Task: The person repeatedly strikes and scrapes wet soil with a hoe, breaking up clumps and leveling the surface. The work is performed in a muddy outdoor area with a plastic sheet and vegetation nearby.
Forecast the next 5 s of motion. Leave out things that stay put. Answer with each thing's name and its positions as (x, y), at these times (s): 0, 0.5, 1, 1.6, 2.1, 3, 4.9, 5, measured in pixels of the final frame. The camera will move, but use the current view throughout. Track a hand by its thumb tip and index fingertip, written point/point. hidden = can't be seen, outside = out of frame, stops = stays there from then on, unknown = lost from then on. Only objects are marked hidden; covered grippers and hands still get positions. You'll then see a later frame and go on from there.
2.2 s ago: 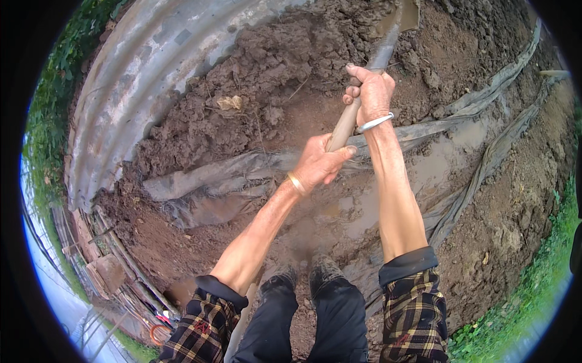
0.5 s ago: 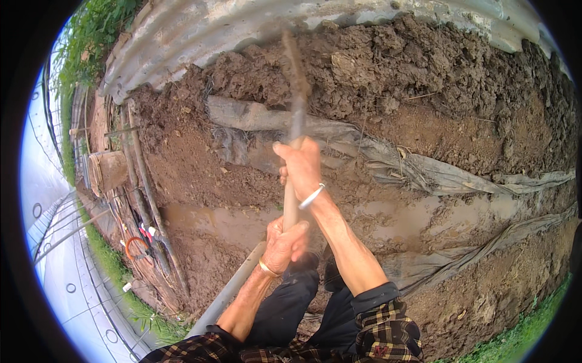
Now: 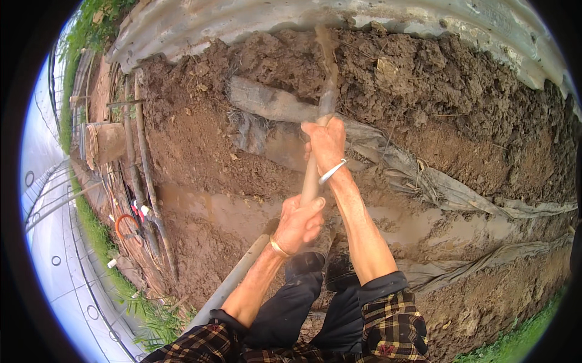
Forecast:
short wooden-handled shovel: (325, 113) (392, 149) (368, 264) (396, 253) (393, 265) (374, 272) (357, 271) (347, 277)
left hand: (321, 205)/(318, 214) (349, 231)/(338, 226) (337, 286)/(325, 281) (376, 275)/(365, 276) (383, 263)/(375, 268) (356, 290)/(347, 297) (344, 287)/(332, 293) (337, 286)/(325, 293)
right hand: (305, 126)/(313, 132) (372, 157)/(377, 166) (360, 252)/(356, 252) (394, 238)/(388, 240) (389, 252)/(387, 255) (368, 258)/(364, 262) (354, 254)/(350, 257) (347, 260)/(344, 262)

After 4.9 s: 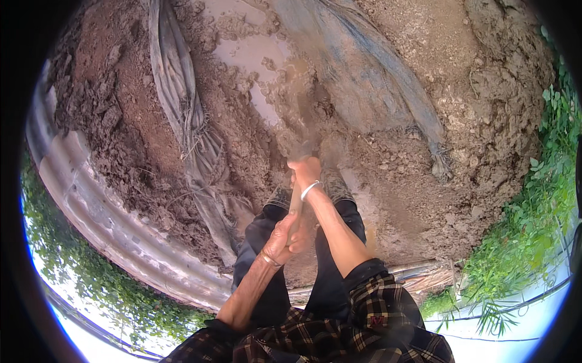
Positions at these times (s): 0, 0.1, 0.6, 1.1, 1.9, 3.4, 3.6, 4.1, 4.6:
short wooden-handled shovel: (305, 156) (323, 160) (320, 158) (305, 145) (328, 164) (336, 171) (333, 193) (358, 196) (362, 227)
left hand: (294, 207)/(303, 224) (304, 208)/(311, 225) (302, 202)/(313, 218) (286, 188)/(296, 204) (302, 202)/(311, 217) (318, 212)/(327, 228) (327, 240)/(336, 256) (354, 221)/(361, 234) (359, 262)/(362, 276)
right hand: (292, 161)/(296, 165) (306, 162)/(309, 166) (304, 160)/(306, 164) (288, 147)/(291, 151) (313, 164)/(313, 167) (318, 171)/(320, 175) (315, 198)/(320, 202) (344, 187)/(347, 191) (348, 226)/(349, 230)

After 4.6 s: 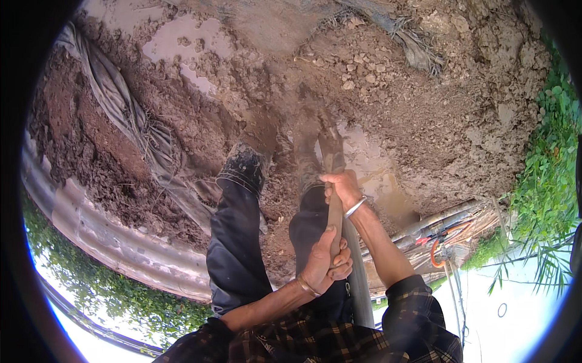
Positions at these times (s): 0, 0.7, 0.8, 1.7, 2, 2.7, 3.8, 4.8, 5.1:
short wooden-handled shovel: (335, 172) (325, 145) (314, 137) (241, 105) (303, 103) (275, 94) (485, 20) (518, 36) (515, 30)
left hand: (333, 224)/(344, 244) (316, 161)/(315, 175) (300, 153)/(300, 167) (255, 167)/(267, 181) (308, 179)/(301, 185) (321, 188)/(316, 181) (315, 168)/(310, 163) (322, 163)/(315, 160) (323, 161)/(317, 157)
right hand: (322, 176)/(325, 181) (319, 140)/(320, 143) (309, 134)/(309, 136) (234, 110)/(242, 112) (302, 116)/(309, 113) (276, 109)/(279, 106) (437, 58)/(454, 51) (496, 35)/(499, 45) (489, 31)/(491, 47)

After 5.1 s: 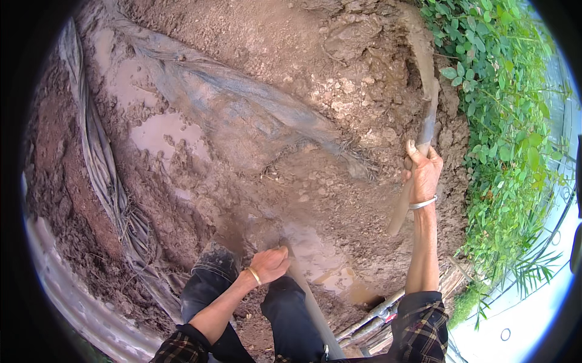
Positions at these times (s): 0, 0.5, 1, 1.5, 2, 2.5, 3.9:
short wooden-handled shovel: (427, 129) (427, 177) (405, 168) (416, 206) (384, 184) (393, 196) (408, 177)
right hand: (407, 139)/(409, 150) (404, 171)/(400, 181) (391, 168)/(389, 176) (389, 196)/(388, 200) (361, 184)/(366, 187) (368, 187)/(373, 196) (391, 179)/(394, 185)

